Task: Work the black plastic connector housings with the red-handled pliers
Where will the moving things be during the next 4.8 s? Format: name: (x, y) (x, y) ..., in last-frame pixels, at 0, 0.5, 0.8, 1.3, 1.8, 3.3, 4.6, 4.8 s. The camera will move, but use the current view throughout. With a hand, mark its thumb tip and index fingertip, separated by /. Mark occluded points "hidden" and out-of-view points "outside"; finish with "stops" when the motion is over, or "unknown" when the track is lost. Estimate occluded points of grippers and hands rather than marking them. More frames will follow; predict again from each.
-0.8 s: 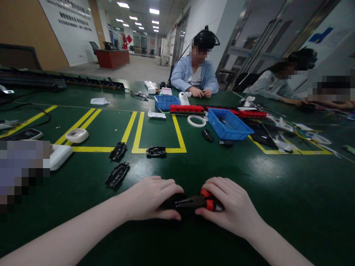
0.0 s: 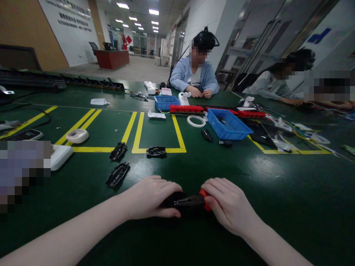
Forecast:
red-handled pliers: (201, 200) (202, 199) (202, 199) (201, 195) (203, 193) (209, 190) (203, 202) (203, 201)
black plastic connector housing: (171, 200) (171, 200) (171, 199) (170, 194) (171, 193) (176, 193) (170, 184) (171, 185)
left hand: (179, 217)/(181, 194) (179, 217)/(181, 194) (179, 215)/(180, 194) (180, 205)/(182, 188) (177, 203)/(182, 187) (180, 202)/(179, 188) (182, 194)/(182, 180) (182, 193)/(181, 182)
right hand: (204, 194)/(201, 195) (207, 190)/(202, 194) (205, 189)/(201, 193) (205, 187)/(202, 190) (207, 186)/(204, 186) (213, 184)/(206, 178) (210, 216)/(200, 186) (213, 215)/(208, 182)

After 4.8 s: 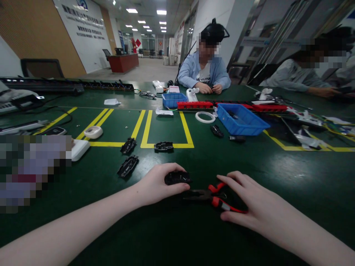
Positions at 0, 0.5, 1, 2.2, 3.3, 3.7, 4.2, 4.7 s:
red-handled pliers: (212, 197) (215, 187) (217, 178) (211, 188) (214, 186) (212, 189) (212, 186) (211, 189)
black plastic connector housing: (177, 178) (178, 180) (179, 182) (179, 186) stops
left hand: (189, 186)/(189, 175) (189, 189)/(189, 178) (189, 192)/(188, 180) (189, 198)/(189, 184) (189, 199)/(189, 184) stops
right hand: (222, 210)/(217, 178) (221, 198)/(221, 183) (222, 185)/(220, 173) (222, 191)/(215, 177) (224, 189)/(216, 175) (222, 192)/(214, 179) stops

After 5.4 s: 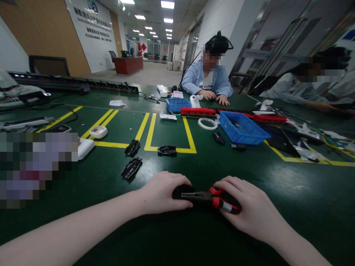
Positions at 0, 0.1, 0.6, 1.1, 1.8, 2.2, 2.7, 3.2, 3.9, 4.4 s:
right hand: (224, 202)/(213, 188) (224, 201)/(214, 188) (224, 203)/(214, 190) (222, 205)/(211, 188) (220, 206)/(212, 193) (213, 211)/(210, 191) (216, 208)/(211, 188) (217, 209)/(214, 189) (216, 211)/(215, 191) (215, 212)/(214, 191)

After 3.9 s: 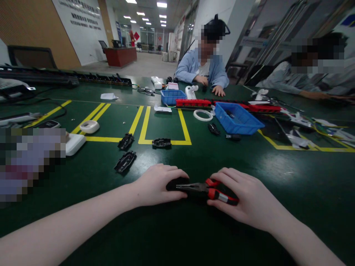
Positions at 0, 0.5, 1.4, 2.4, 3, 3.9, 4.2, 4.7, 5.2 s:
red-handled pliers: (209, 189) (207, 189) (207, 190) (208, 190) (211, 189) (210, 187) (209, 192) (217, 187) (211, 190)
right hand: (210, 198)/(210, 180) (209, 199)/(209, 180) (210, 200)/(208, 181) (212, 198)/(210, 179) (213, 197)/(213, 178) (212, 196)/(212, 177) (211, 200)/(212, 182) (220, 195)/(217, 172) (215, 196)/(213, 178)

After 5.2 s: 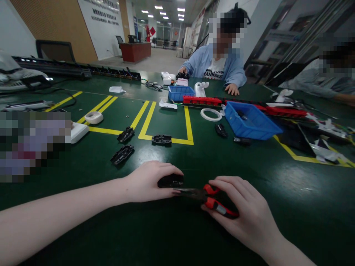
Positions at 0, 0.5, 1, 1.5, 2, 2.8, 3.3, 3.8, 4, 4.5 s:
black plastic connector housing: (171, 181) (170, 183) (169, 184) (169, 185) (170, 186) stops
left hand: (178, 193)/(185, 176) (179, 195)/(185, 179) (179, 194)/(183, 180) (178, 197)/(183, 182) (177, 197)/(182, 182) (176, 197)/(182, 183) (177, 199)/(183, 184) stops
right hand: (210, 202)/(211, 183) (213, 200)/(208, 182) (210, 198)/(207, 179) (207, 197)/(205, 178) (205, 198)/(202, 179) (209, 199)/(206, 181) (207, 202)/(206, 184) (202, 208)/(202, 182) (204, 208)/(205, 185) (206, 208)/(206, 186)

